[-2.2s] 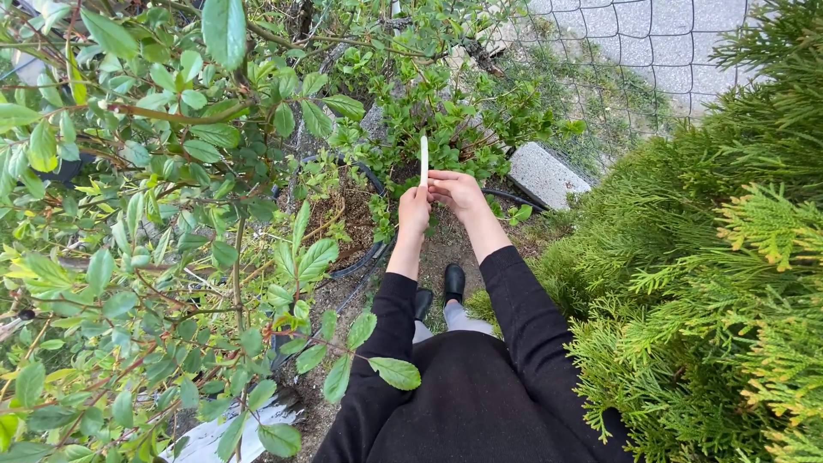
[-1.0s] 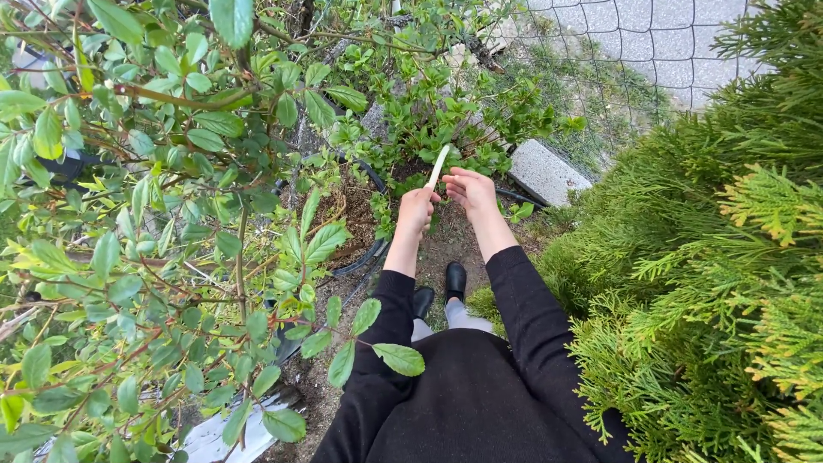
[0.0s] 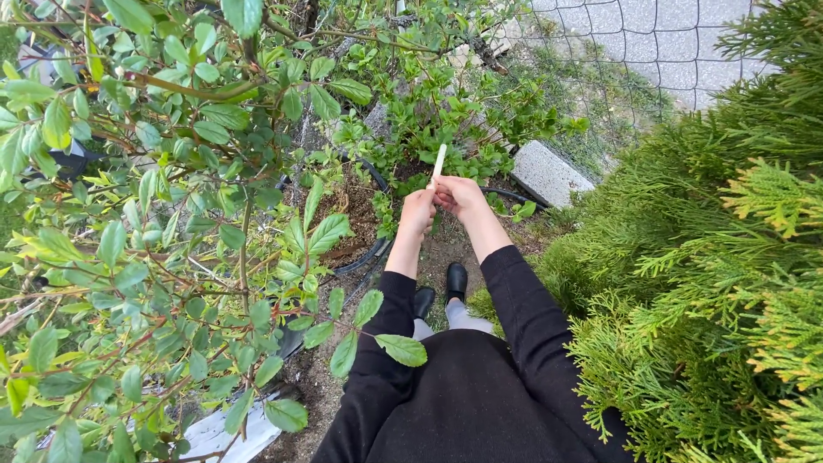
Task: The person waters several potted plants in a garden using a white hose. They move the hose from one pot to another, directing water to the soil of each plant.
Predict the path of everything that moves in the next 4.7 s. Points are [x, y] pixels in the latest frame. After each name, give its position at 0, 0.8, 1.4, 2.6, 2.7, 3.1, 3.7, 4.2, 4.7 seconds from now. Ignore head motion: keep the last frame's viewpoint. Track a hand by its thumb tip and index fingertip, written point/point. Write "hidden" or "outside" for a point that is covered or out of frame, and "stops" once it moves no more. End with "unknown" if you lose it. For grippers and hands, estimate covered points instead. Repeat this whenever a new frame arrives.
white garden hose: [436, 174] [441, 199] [454, 213] [463, 229] stops
left hand: [431, 187]/[436, 202] [440, 175]/[451, 191] [399, 158]/[411, 161] [382, 160]/[391, 159] [383, 159]/[390, 158] [384, 159]/[392, 159] stops
right hand: [437, 175]/[434, 180] [447, 156]/[438, 168] [463, 160]/[453, 173] [478, 173]/[466, 182] stops

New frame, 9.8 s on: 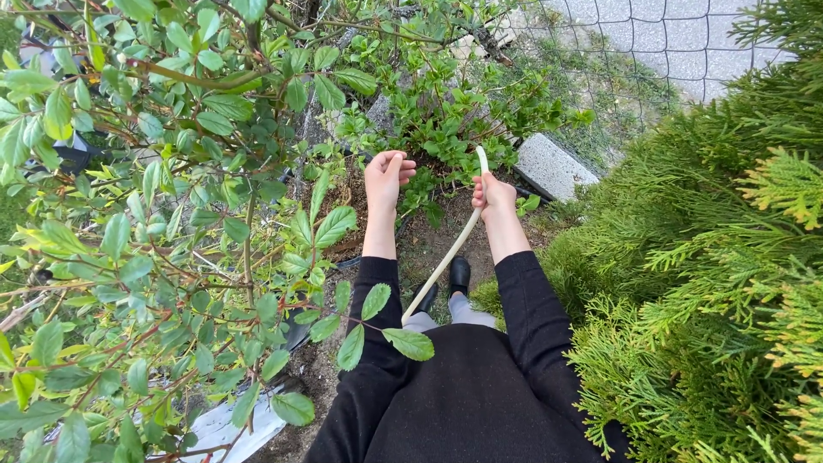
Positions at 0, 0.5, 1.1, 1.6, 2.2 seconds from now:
white garden hose: [471, 224] [469, 226] [464, 228] [459, 228] [447, 232]
right hand: [487, 171]/[475, 179] [484, 173]/[473, 182] [476, 175]/[464, 184] [469, 175]/[458, 184] [449, 183]/[445, 191]

